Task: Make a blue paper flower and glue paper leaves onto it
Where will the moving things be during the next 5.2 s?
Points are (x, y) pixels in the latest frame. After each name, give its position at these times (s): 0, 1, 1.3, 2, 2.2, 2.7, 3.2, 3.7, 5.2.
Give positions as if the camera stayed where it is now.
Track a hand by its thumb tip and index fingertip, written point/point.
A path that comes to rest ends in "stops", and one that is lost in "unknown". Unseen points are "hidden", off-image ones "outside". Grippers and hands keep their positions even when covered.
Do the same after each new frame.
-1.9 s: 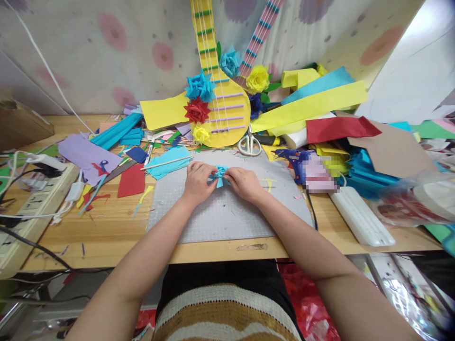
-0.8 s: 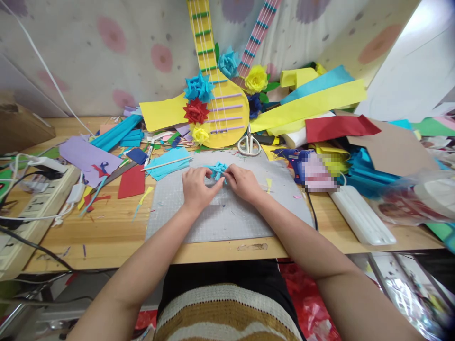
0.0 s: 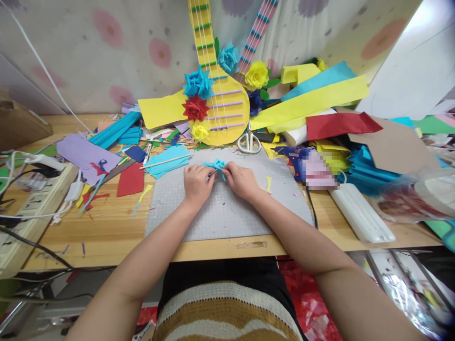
left hand: (215, 173)/(215, 174) (215, 173)/(214, 175) (216, 173)/(213, 171) (213, 170)/(214, 171) (214, 171)/(215, 172) (214, 171)/(215, 173) (216, 172)/(212, 160) (213, 173)/(208, 164) (213, 174)/(204, 164)

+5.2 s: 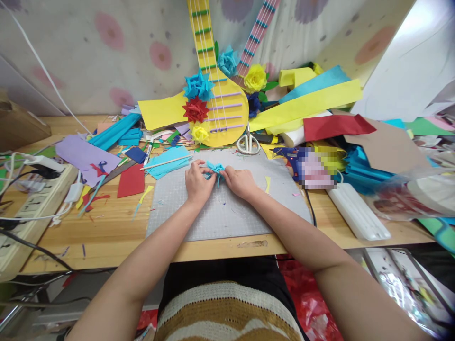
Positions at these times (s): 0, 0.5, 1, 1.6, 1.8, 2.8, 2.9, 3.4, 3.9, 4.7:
blue paper flower: (216, 169) (217, 171) (216, 158) (214, 161) (214, 161) (213, 160) (212, 160) (210, 163) (209, 161) (214, 160)
thin wooden stick: (239, 181) (240, 182) (239, 174) (239, 174) (238, 175) (238, 173) (237, 173) (246, 171) (247, 161) (244, 168)
left hand: (214, 174)/(205, 164) (214, 175)/(209, 172) (213, 165)/(209, 166) (210, 167)/(210, 169) (209, 167)/(210, 170) (210, 166)/(206, 164) (208, 166)/(204, 164) (198, 168)/(195, 162) (206, 170)/(200, 162) (211, 173)/(210, 165)
right hand: (221, 173)/(226, 174) (219, 175)/(225, 174) (218, 165)/(225, 164) (218, 166)/(221, 165) (218, 167)/(220, 166) (217, 166)/(221, 165) (218, 167)/(221, 166) (236, 172)/(237, 173) (233, 163)/(235, 163) (229, 165)/(229, 166)

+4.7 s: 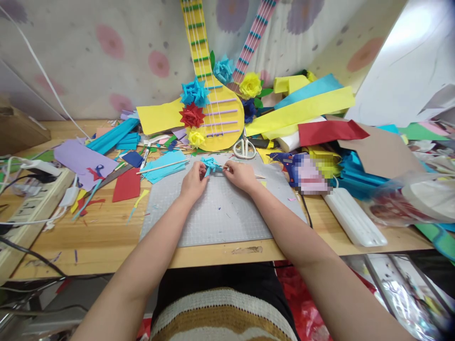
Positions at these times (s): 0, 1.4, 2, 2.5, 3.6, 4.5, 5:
thin wooden stick: (240, 172) (239, 171) (229, 173) stops
right hand: (225, 170)/(225, 170) (225, 169)/(225, 170) (215, 173)/(213, 170) (218, 174)/(213, 172) stops

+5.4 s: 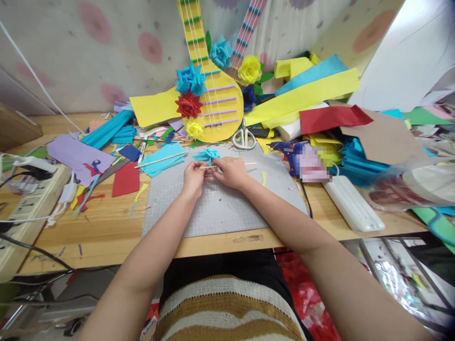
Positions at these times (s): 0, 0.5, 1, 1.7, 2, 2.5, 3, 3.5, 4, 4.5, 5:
blue paper flower: (210, 154) (212, 156) (211, 157) (208, 159) (209, 156) (204, 161) (206, 161) (206, 159) stops
thin wooden stick: (226, 166) (233, 170) (230, 173) (229, 177) stops
left hand: (209, 163)/(204, 164) (209, 164)/(204, 159) (209, 163)/(202, 159) (207, 160)/(194, 165) (207, 161)/(195, 163) (206, 159)/(196, 166) (205, 164)/(199, 163) (204, 163)/(197, 163) (205, 164)/(201, 162) (204, 162)/(191, 158) (204, 161)/(189, 159)

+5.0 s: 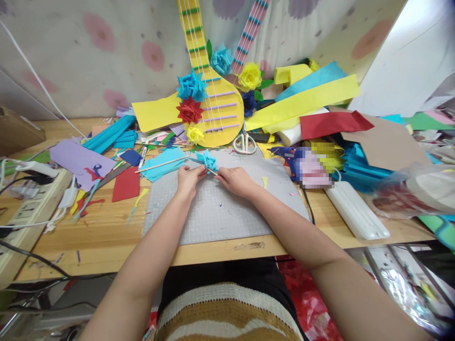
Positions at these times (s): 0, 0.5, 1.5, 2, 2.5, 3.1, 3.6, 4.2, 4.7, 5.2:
blue paper flower: (208, 162) (210, 165) (210, 165) (209, 164) (210, 163) (203, 156) (200, 158) (208, 157) stops
thin wooden stick: (227, 182) (229, 183) (229, 188) (228, 186) (228, 187) (241, 167) (230, 168) (235, 171) stops
left hand: (205, 166)/(189, 164) (205, 167)/(190, 164) (204, 167)/(190, 164) (203, 166)/(187, 162) (205, 167)/(192, 162) (198, 162)/(188, 156) (208, 174)/(197, 164) (212, 175)/(216, 165) (212, 174)/(216, 171) (214, 173)/(216, 171)
right hand: (216, 177)/(219, 177) (218, 178)/(219, 179) (219, 181)/(221, 181) (217, 179)/(221, 179) (215, 181)/(220, 179) (235, 166)/(232, 167) (225, 167)/(228, 172) stops

